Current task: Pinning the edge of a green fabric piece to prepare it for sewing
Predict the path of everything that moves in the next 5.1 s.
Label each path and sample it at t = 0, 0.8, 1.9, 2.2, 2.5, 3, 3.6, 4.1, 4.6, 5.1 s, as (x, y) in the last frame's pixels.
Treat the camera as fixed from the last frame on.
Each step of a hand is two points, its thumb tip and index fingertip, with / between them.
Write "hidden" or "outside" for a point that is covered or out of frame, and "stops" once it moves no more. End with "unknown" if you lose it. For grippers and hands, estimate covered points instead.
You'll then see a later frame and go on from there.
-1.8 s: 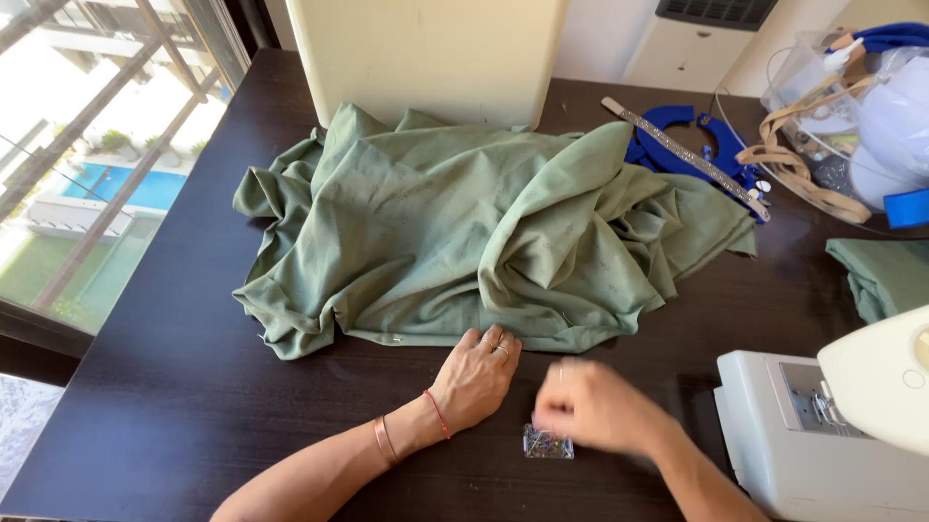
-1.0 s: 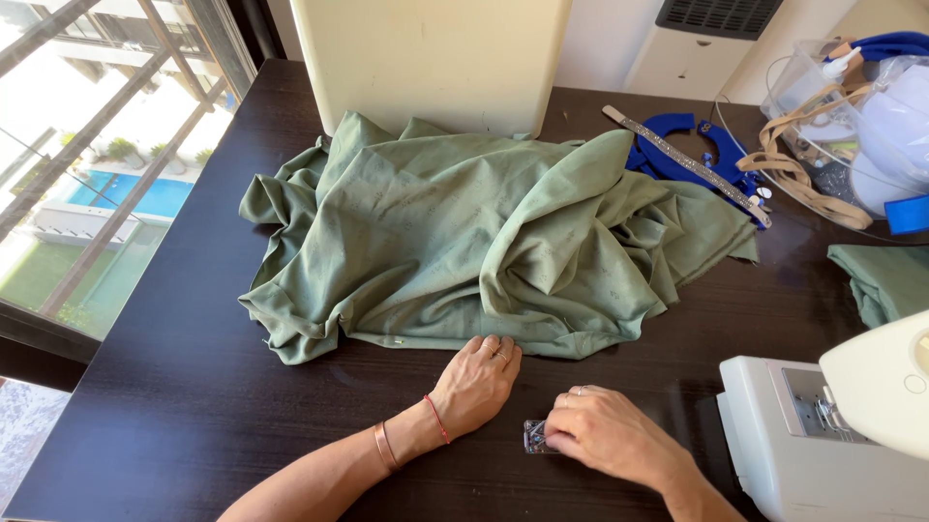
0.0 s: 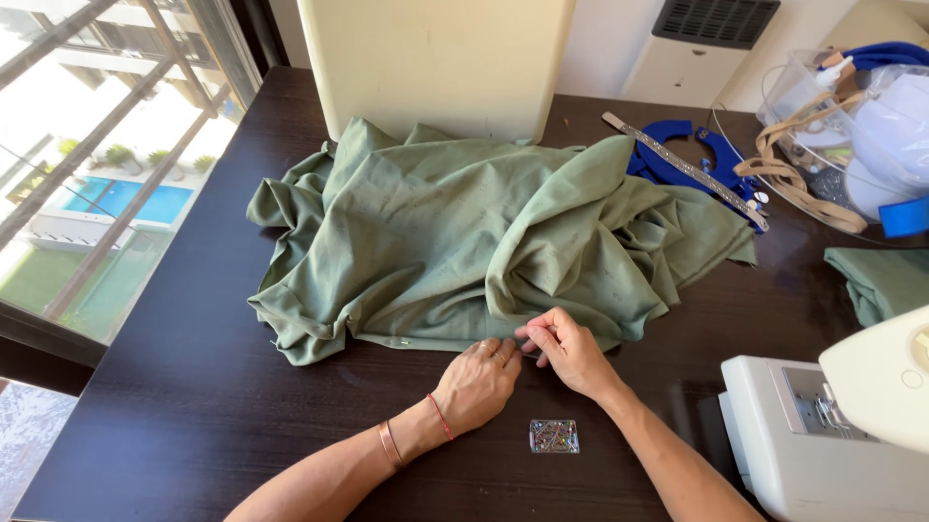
left hand: (511, 370)/(516, 359) (514, 372)/(502, 370) (507, 357)/(508, 352) (457, 353)/(461, 346) (406, 336)/(404, 328) (399, 326)/(396, 307) (403, 339)/(388, 331) (418, 353)/(415, 341) (430, 375)/(428, 360) (418, 374)/(412, 368)
right hand: (531, 329)/(532, 336) (527, 354)/(529, 351) (513, 358)/(521, 348) (595, 348)/(593, 323) (602, 349)/(600, 327) (559, 341)/(556, 340) (562, 361)/(560, 334) (547, 376)/(548, 369) (539, 381)/(539, 368) (542, 383)/(544, 366)

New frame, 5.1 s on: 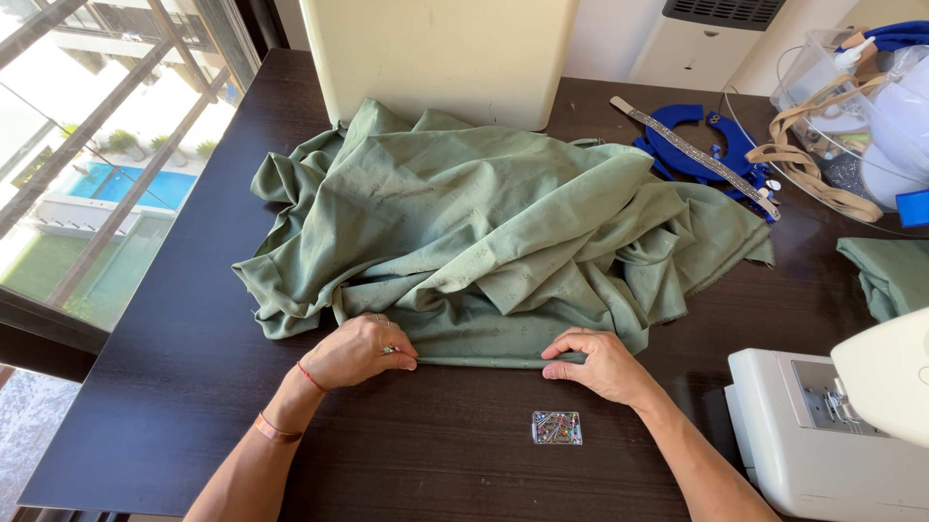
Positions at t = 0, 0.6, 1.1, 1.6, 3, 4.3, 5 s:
left hand: (419, 365)/(413, 359) (414, 366)/(406, 361) (412, 371)/(406, 366) (414, 352)/(406, 348) (519, 378)/(520, 374) (517, 379)/(520, 374) (516, 377)/(515, 379)
right hand: (544, 374)/(546, 357) (542, 377)/(544, 357) (543, 373)/(545, 365) (539, 362)/(553, 369) (555, 417)/(569, 418) (555, 425)/(570, 430) (549, 353)/(556, 357)

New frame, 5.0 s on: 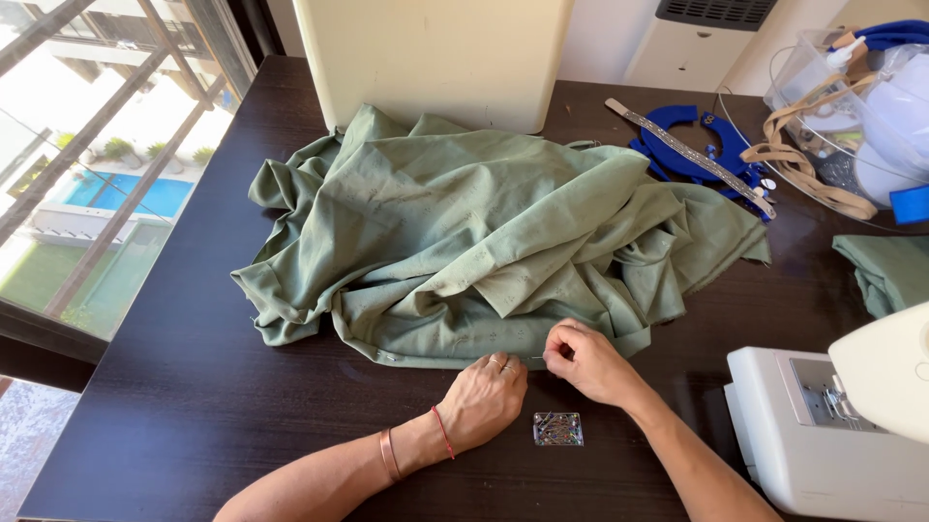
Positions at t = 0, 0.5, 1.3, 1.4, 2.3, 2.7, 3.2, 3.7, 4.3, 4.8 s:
sewing pin: (536, 357) (532, 363) hidden hidden (560, 324) (528, 350) (532, 350) hidden hidden hidden
left hand: (517, 380)/(515, 382) (509, 385)/(512, 376) (514, 383)/(505, 391) (514, 383)/(507, 391) (512, 362)/(508, 368) (524, 361)/(513, 359) (511, 365)/(514, 362) (509, 362)/(509, 365) (512, 367)/(505, 358) (513, 364)/(500, 362)
right hand: (549, 355)/(556, 359) (541, 360)/(551, 368) (546, 362)/(555, 371) (545, 347)/(548, 354) (574, 316)/(572, 322) (538, 357)/(532, 337) (527, 360)/(536, 346) (541, 353)/(542, 356) (540, 377)/(545, 375) (538, 373)/(541, 373)

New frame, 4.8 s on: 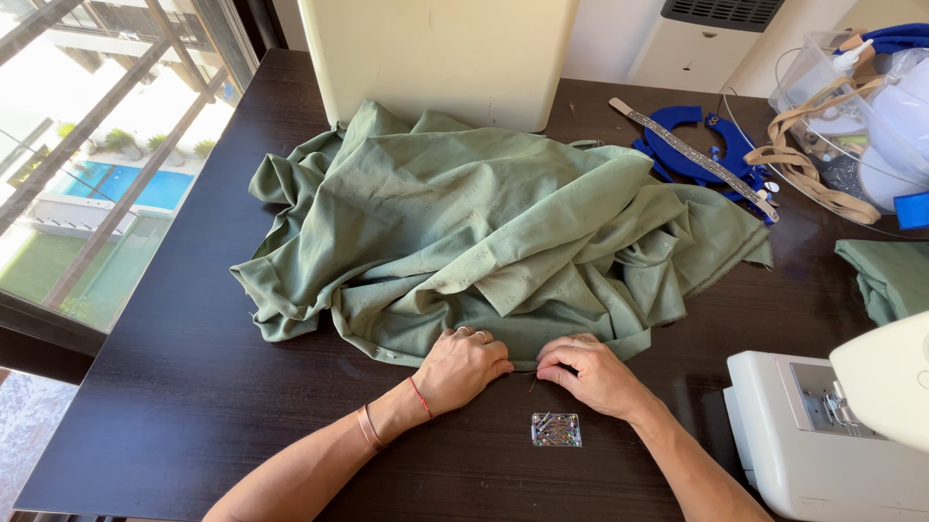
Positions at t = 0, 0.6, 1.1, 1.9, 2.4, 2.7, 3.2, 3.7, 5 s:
left hand: (513, 363)/(500, 361) (454, 356)/(439, 357) (429, 360)/(421, 344) (389, 359)/(380, 367) (392, 378)/(392, 380) (516, 381)/(519, 367) (510, 384)/(516, 369) (507, 386)/(511, 374) (508, 390)/(504, 392)
right hand: (538, 372)/(541, 372) (536, 351)/(543, 351) (539, 353)/(546, 352) (537, 356)/(546, 357) (532, 357)/(540, 361) (533, 359)/(540, 359) (530, 364)/(544, 367) (527, 363)/(543, 367) (513, 367)/(522, 365)

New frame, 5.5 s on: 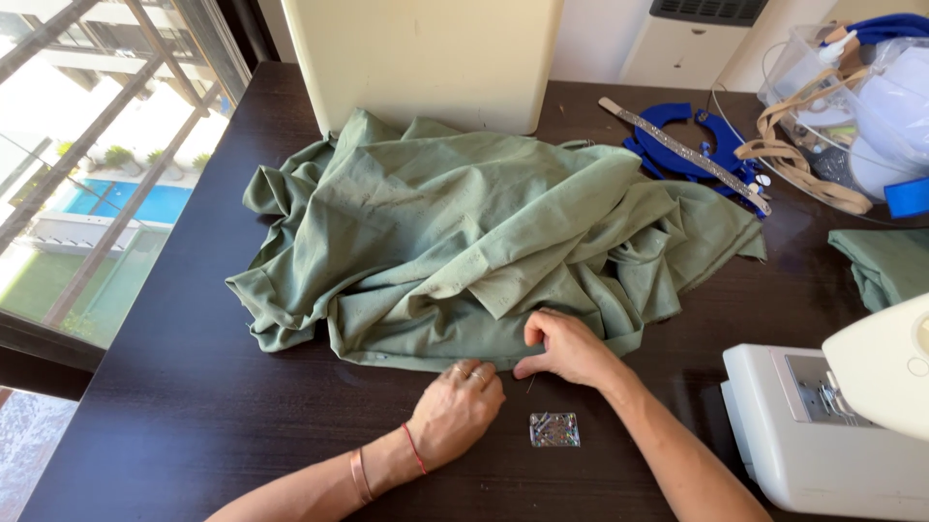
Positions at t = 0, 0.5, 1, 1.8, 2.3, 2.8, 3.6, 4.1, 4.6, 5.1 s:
green fabric piece: (476, 241) (479, 239) (480, 239) (484, 234) (516, 231) (507, 222) (515, 202) (510, 225) stops
left hand: (504, 392)/(493, 394) (452, 359)/(429, 342) (470, 345)/(465, 340) (505, 289)/(501, 286) (455, 239)/(458, 224) (555, 328)/(552, 200) (353, 229)/(367, 189) (485, 282)/(474, 272) (390, 290)/(390, 281) (373, 299)/(381, 291)
right hand: (517, 377)/(538, 346) (634, 343)/(618, 322) (623, 308)/(611, 278) (576, 249)/(564, 254) (663, 241)/(657, 253) (583, 261)/(580, 245) (520, 246)/(552, 224) (500, 343)/(489, 309) (565, 296)/(564, 312) (586, 274)/(572, 269)

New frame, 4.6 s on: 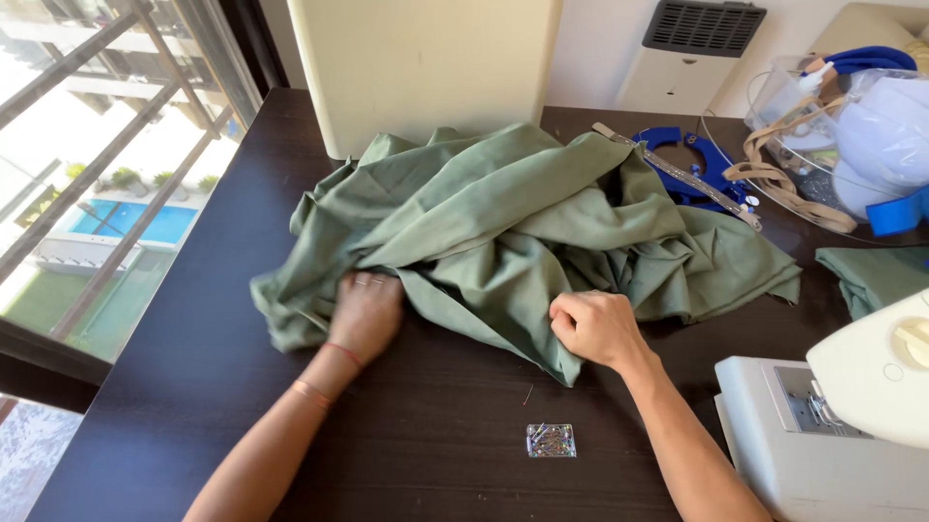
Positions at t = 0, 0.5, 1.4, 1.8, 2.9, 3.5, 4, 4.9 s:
left hand: (393, 299)/(393, 291) (377, 307)/(384, 299) (400, 351)/(396, 344) (408, 359)/(398, 357) (398, 354)/(387, 355) (396, 356)/(386, 356) (399, 351)/(389, 354) (394, 375)/(382, 329)
right hand: (562, 305)/(561, 321) (582, 285)/(568, 280) (543, 358)/(543, 357) (545, 366)/(546, 357) (548, 360)/(546, 362) (540, 369)/(541, 364) (536, 364)/(546, 365) (539, 357)/(560, 364)

